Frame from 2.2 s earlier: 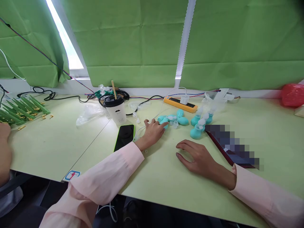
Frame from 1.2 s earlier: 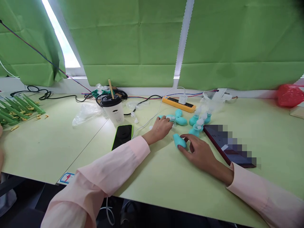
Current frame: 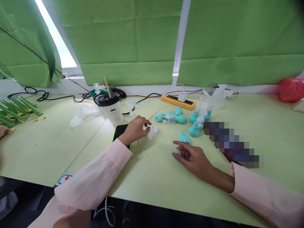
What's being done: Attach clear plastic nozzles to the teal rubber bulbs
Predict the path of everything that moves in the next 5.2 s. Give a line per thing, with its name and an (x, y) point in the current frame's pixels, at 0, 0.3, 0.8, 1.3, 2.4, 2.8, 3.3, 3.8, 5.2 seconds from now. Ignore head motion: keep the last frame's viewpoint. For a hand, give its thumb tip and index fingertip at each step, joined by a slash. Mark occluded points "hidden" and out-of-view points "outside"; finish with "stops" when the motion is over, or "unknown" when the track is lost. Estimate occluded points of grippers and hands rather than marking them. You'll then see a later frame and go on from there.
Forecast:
teal rubber bulb: (184, 138) (184, 138) (184, 138) (184, 138) (184, 138) (184, 138) (184, 138) (181, 139) (185, 145)
clear plastic connector: (176, 151) (176, 155) (174, 154) (176, 152) (175, 151) (175, 151) (172, 148) (167, 141) (169, 146)
left hand: (151, 127)/(153, 126) (157, 138)/(157, 135) (157, 134)/(156, 135) (172, 152)/(175, 153) (172, 156)/(177, 151) (175, 157)/(178, 148) (173, 154)/(174, 148) (168, 144)/(168, 137) (170, 149)/(172, 142)
right hand: (175, 154)/(173, 146) (175, 158)/(174, 154) (174, 158)/(173, 153) (174, 155)/(172, 151) (174, 152)/(172, 149) (174, 152)/(172, 150) (180, 148)/(175, 139) (180, 146)/(178, 141) (177, 150)/(177, 142)

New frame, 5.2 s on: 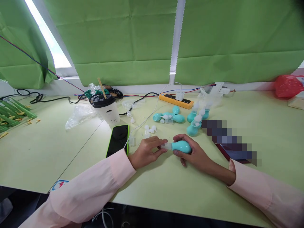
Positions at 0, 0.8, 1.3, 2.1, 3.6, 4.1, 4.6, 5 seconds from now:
teal rubber bulb: (182, 147) (181, 148) (184, 153) (182, 155) (183, 156) (183, 157) (183, 150) (181, 143)
clear plastic connector: (167, 146) (168, 147) (173, 152) (171, 154) (172, 150) (172, 152) (173, 146) (176, 140)
translucent white nozzle tip: (147, 135) (147, 135) (147, 135) (147, 135) (166, 146) (166, 148) (165, 142) (172, 137)
left hand: (168, 150)/(170, 143) (169, 152)/(173, 142) (144, 128)/(145, 129) (144, 130)/(154, 128) (165, 147)/(166, 144) (165, 151)/(166, 146) (169, 149)/(171, 139) (167, 143)/(168, 133)
right hand: (175, 151)/(175, 142) (173, 154)/(171, 147) (178, 154)/(177, 150) (176, 156)/(174, 153) (175, 155)/(172, 146) (174, 156)/(170, 148) (174, 151)/(171, 144) (176, 144)/(176, 137)

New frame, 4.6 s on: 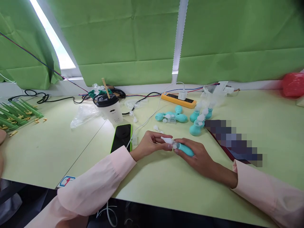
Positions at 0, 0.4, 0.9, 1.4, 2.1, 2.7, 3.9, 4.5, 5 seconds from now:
teal rubber bulb: (186, 149) (183, 142) (181, 134) stops
clear plastic connector: (175, 145) (178, 139) hidden hidden hidden hidden hidden hidden hidden
translucent white nozzle tip: (168, 141) (175, 136) (186, 126) (186, 122) stops
left hand: (172, 148)/(173, 138) (169, 142)/(171, 132) (154, 133)/(156, 128) (152, 137)/(156, 128) (172, 160)/(175, 154) (142, 135)/(145, 132) (169, 151)/(172, 148) (172, 153)/(177, 151) (176, 161)/(179, 146)
right hand: (176, 150)/(174, 144) (179, 143)/(178, 137) (184, 136)/(178, 131) (181, 141)/(176, 127) (178, 163)/(173, 155) (177, 159)/(172, 155) (176, 156)/(174, 150) (177, 154)/(175, 150) (176, 148)/(174, 152)

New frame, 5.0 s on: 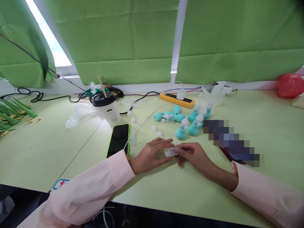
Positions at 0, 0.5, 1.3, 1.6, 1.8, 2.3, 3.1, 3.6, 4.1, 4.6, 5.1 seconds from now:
teal rubber bulb: (158, 117) (158, 117) (158, 117) (158, 117) (158, 117) (158, 117) (158, 117) (158, 117) (156, 114) (158, 147) (159, 149)
clear plastic connector: (171, 152) (169, 153) (170, 154) (172, 155) (172, 154) (173, 155) (172, 158) (172, 155) (174, 153) stops
left hand: (174, 162)/(178, 147) (175, 160)/(173, 152) (172, 160)/(173, 150) (171, 160)/(173, 155) (170, 160)/(171, 152) (170, 160)/(169, 154) (170, 162)/(166, 160) (161, 135)/(161, 130) (156, 120)/(157, 111) (155, 153)/(162, 142) (157, 152)/(161, 141)
right hand: (174, 149)/(172, 152) (174, 150)/(173, 157) (176, 158)/(170, 152) (174, 157)/(172, 152) (175, 156)/(173, 151) (175, 156)/(174, 153) (175, 159)/(172, 156) (175, 158)/(172, 153) (175, 156)/(174, 150) stops

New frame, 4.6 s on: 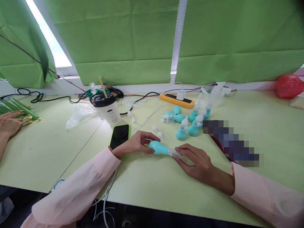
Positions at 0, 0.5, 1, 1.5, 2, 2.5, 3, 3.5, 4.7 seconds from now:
teal rubber bulb: (158, 148) (159, 149) (160, 151) (150, 137) (146, 136) (144, 136) (141, 137) (149, 145) (150, 149)
clear plastic connector: (173, 153) (173, 153) (175, 153) (160, 133) (156, 133) (155, 132) (153, 134) (162, 146) (162, 154)
translucent white nozzle tip: (160, 134) (160, 134) (160, 134) hidden hidden hidden hidden (169, 148) (167, 159)
left hand: (154, 154)/(161, 143) (156, 152)/(161, 142) (157, 158)/(163, 143) (151, 140)/(153, 130) (150, 135)/(153, 132) (149, 134)/(151, 132) (150, 135)/(151, 134) (160, 146)/(159, 146) (161, 160)/(163, 152)
right hand: (176, 157)/(174, 153) (177, 157)/(174, 153) (174, 159)/(174, 153) (172, 157)/(170, 139) (159, 150)/(157, 140) (156, 143)/(151, 139) (158, 144)/(155, 144) (174, 152)/(172, 146) (174, 164)/(174, 169)

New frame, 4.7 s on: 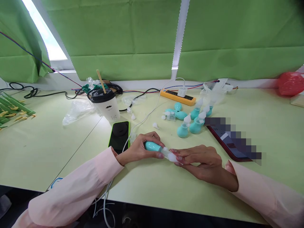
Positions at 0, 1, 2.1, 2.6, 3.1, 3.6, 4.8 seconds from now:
teal rubber bulb: (153, 147) (152, 146) (158, 141) (157, 142) (155, 141) (155, 144) (170, 128)
clear plastic connector: (165, 152) (167, 152) (165, 149) (164, 148) (163, 147) (162, 148) (172, 121)
translucent white nozzle tip: (172, 157) (176, 155) (171, 153) (169, 151) (168, 151) (168, 152) (172, 115)
left hand: (164, 157)/(166, 150) (161, 156)/(166, 148) (158, 147)/(166, 142) (155, 146)/(165, 143) (155, 146)/(164, 142) (157, 148)/(166, 142) (168, 129)/(172, 123)
right hand: (178, 163)/(178, 168) (177, 161)/(176, 159) (181, 159)/(170, 156) (170, 158)/(169, 161) (169, 158)/(168, 159) (172, 158)/(169, 154) (176, 172)/(170, 170)

